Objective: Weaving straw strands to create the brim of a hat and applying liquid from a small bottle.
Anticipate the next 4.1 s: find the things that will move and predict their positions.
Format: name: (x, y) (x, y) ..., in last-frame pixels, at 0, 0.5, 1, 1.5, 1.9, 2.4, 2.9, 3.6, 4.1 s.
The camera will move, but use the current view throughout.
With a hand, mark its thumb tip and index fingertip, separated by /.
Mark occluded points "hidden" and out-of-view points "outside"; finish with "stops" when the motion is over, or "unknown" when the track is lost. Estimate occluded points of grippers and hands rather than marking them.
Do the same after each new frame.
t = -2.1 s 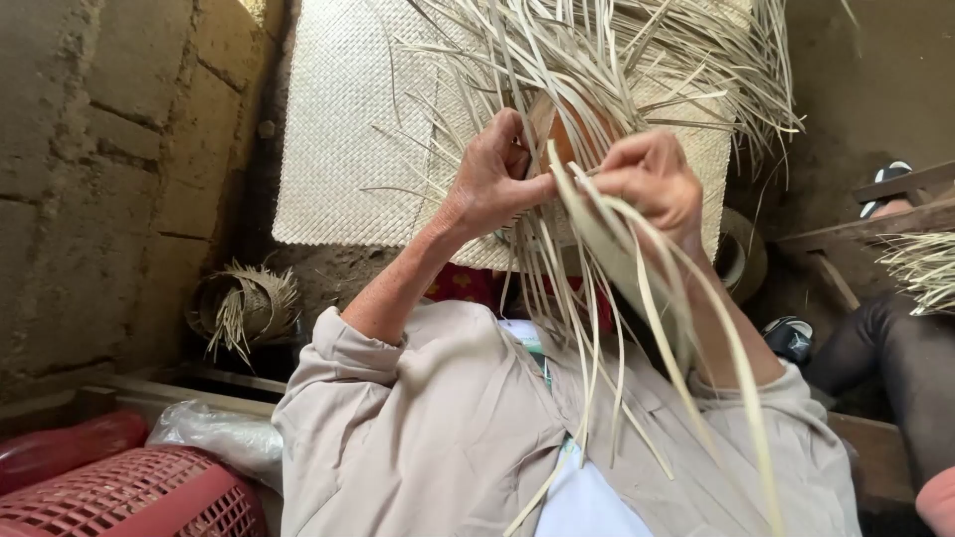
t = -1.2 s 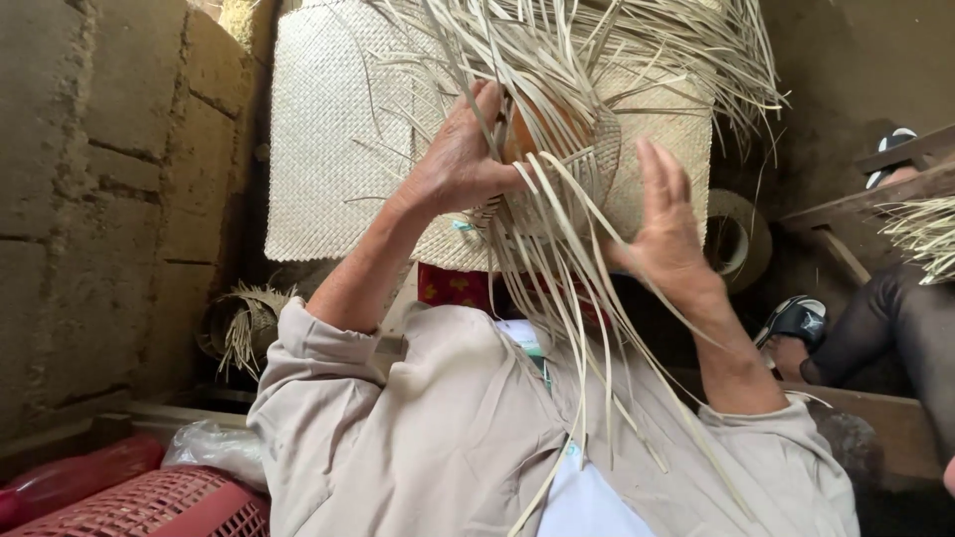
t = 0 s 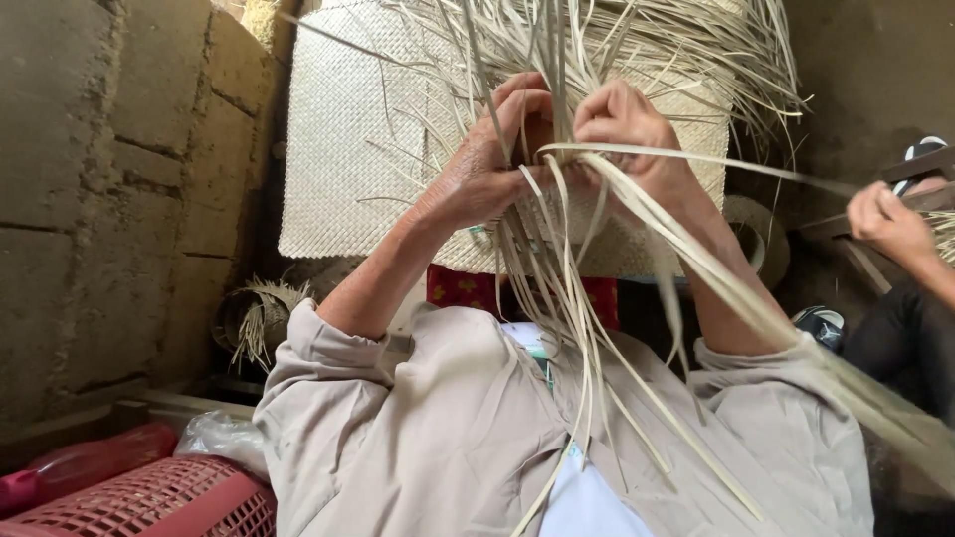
left hand: (569, 173)/(560, 112) (554, 169)/(565, 110) (566, 158)/(562, 115) (594, 159)/(562, 115) (570, 161)/(562, 117) (577, 176)/(549, 94) (591, 176)/(568, 181) (592, 161)/(572, 124) (589, 153)/(565, 122)
right hand: (567, 155)/(565, 148) (540, 131)/(569, 143) (577, 184)/(588, 179) (573, 181)/(580, 160) (577, 173)/(593, 155) (634, 166)/(623, 145) (616, 177)/(612, 155) (585, 152)/(592, 147) (567, 128)/(593, 112)

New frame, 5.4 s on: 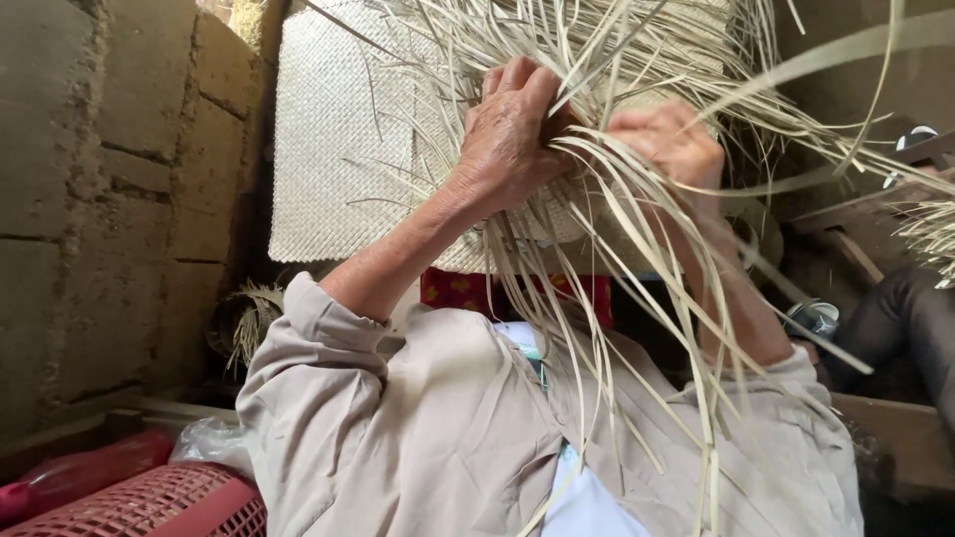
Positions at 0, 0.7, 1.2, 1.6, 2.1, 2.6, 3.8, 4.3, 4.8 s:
left hand: (578, 159)/(559, 105) (538, 87)/(548, 94) (433, 7)/(420, 41) outside (606, 234)/(592, 146) (599, 223)/(585, 162) (632, 186)/(628, 191) (584, 176)/(579, 156) (485, 174)/(492, 172)
right hand: (611, 139)/(611, 132) (612, 130)/(550, 127) (580, 282)/(581, 269) (681, 257)/(779, 226) (604, 177)/(595, 135) (599, 168)/(593, 162) (694, 120)/(736, 45) (565, 206)/(637, 110) (554, 202)/(565, 145)

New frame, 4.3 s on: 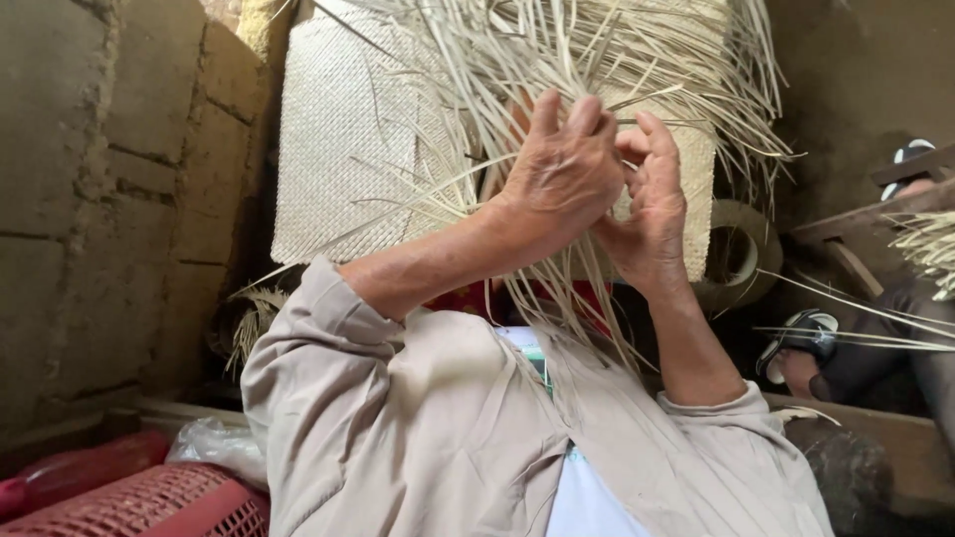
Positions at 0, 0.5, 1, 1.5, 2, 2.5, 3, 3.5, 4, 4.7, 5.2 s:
left hand: (590, 176)/(585, 156) (492, 170)/(499, 168) (305, 235)/(297, 235) (357, 201)/(347, 180) (496, 193)/(481, 178) (488, 187)/(480, 188) (487, 194)/(482, 195) (488, 187)/(489, 187) (494, 186)/(491, 159) (492, 190)/(481, 168) (511, 195)/(489, 171)
right hand: (571, 203)/(644, 108) (560, 198)/(573, 141) (552, 198)/(553, 146) (553, 289)/(522, 270) (595, 274)/(591, 259) (541, 210)/(642, 112) (538, 210)/(559, 150) (571, 197)/(578, 135) (514, 220)/(517, 208) (485, 198)/(492, 186) (490, 176)/(494, 169)

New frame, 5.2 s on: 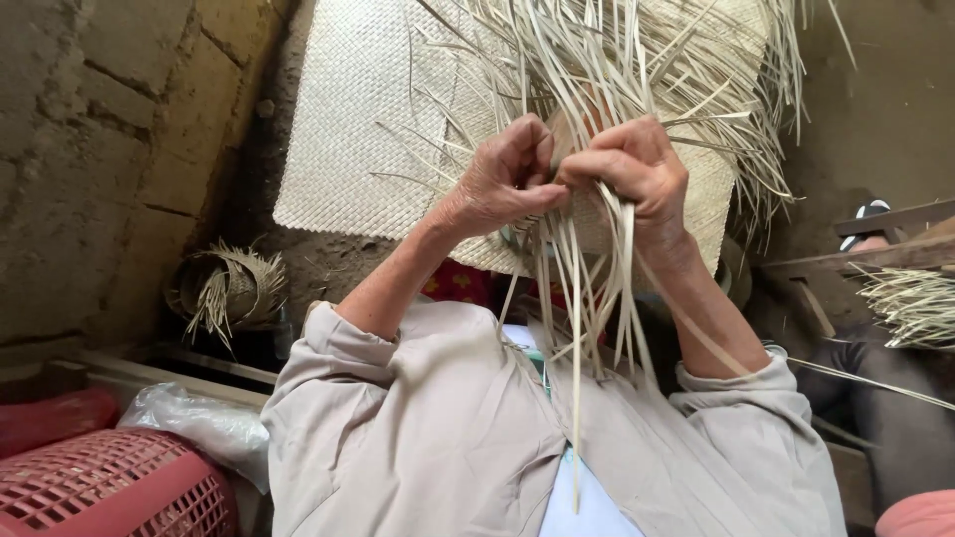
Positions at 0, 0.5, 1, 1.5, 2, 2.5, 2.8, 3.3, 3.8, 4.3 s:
left hand: (575, 197)/(554, 168) (575, 188)/(556, 161) (565, 184)/(577, 87) (569, 178)/(570, 116) (580, 178)/(562, 138) (599, 186)/(576, 136) (593, 179)/(577, 124) (608, 182)/(569, 98) (613, 175)/(611, 85) (636, 179)/(629, 111)
right hand: (560, 174)/(566, 168) (591, 208)/(584, 202) (591, 168)/(594, 126) (583, 220)/(595, 204) (582, 197)/(596, 174) (601, 161)/(603, 146) (603, 213)/(610, 200) (632, 168)/(670, 102) (612, 213)/(680, 138) (652, 198)/(640, 172)

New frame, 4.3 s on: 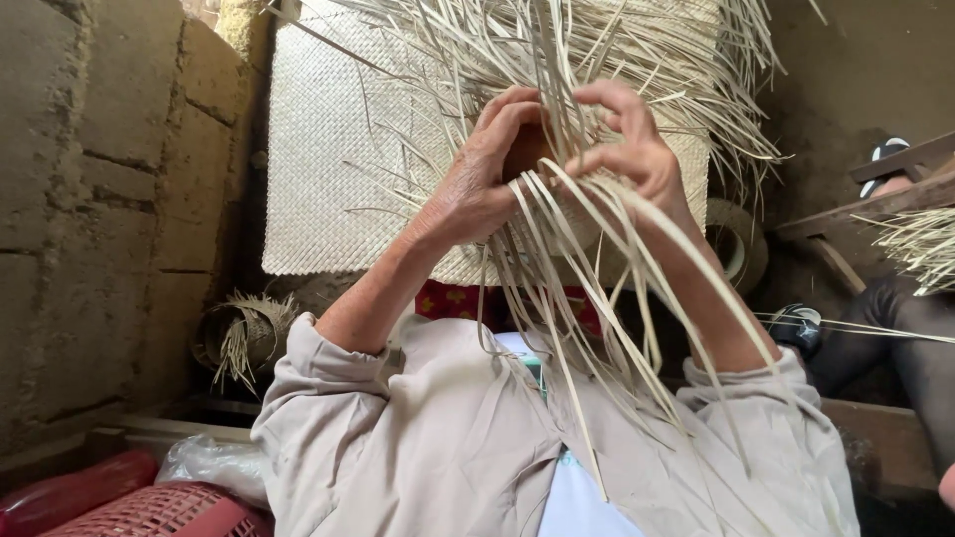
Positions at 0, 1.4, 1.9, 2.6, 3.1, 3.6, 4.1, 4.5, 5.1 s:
left hand: (566, 185)/(552, 119) (570, 178)/(550, 128) (565, 169)/(549, 119) (566, 165)/(560, 133) (570, 159)/(563, 130) (579, 174)/(518, 114) (552, 157)/(580, 105) (571, 158)/(564, 134) (573, 154)/(570, 134)
right hand: (583, 201)/(571, 177) (564, 199)/(578, 182) (575, 144)/(561, 133) (557, 159)/(580, 144) (587, 187)/(610, 170) (585, 150)/(590, 132) (577, 146)/(571, 140) (592, 187)/(596, 173) (605, 176)/(609, 167)

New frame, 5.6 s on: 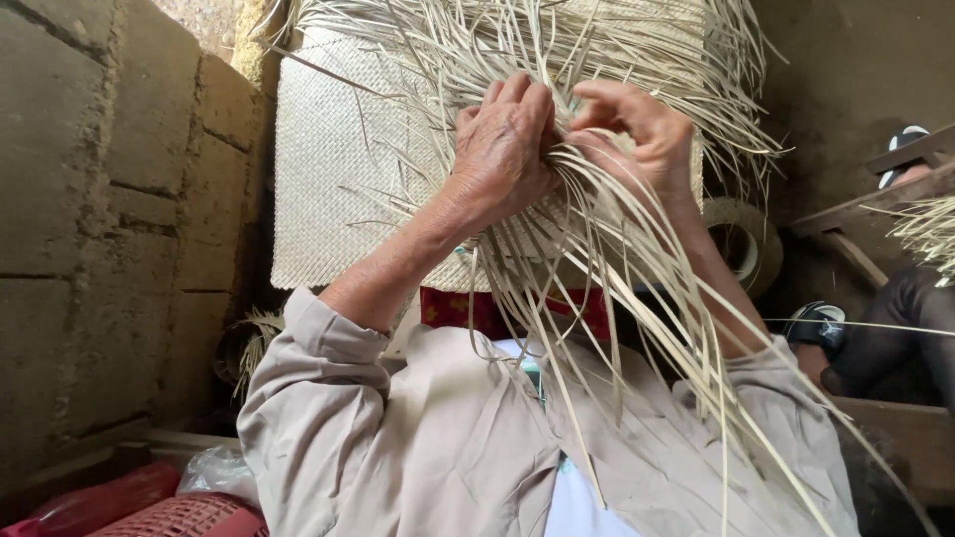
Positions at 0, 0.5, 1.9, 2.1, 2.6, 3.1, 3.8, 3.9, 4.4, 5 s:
left hand: (554, 145)/(543, 130) (585, 157)/(572, 152) (565, 136)/(553, 143) (509, 87)/(512, 103) (408, 30)/(404, 42) (562, 125)/(487, 43) (593, 236)/(572, 163) (597, 233)/(568, 161) (573, 204)/(593, 198) (576, 174)/(579, 163)
right hand: (568, 126)/(578, 86) (570, 150)/(574, 127) (603, 197)/(594, 190) (568, 228)/(560, 166) (601, 311)/(602, 283) (742, 200)/(767, 172) (586, 181)/(579, 169) (581, 172)/(581, 162) (583, 187)/(568, 185) (580, 186)/(639, 107)

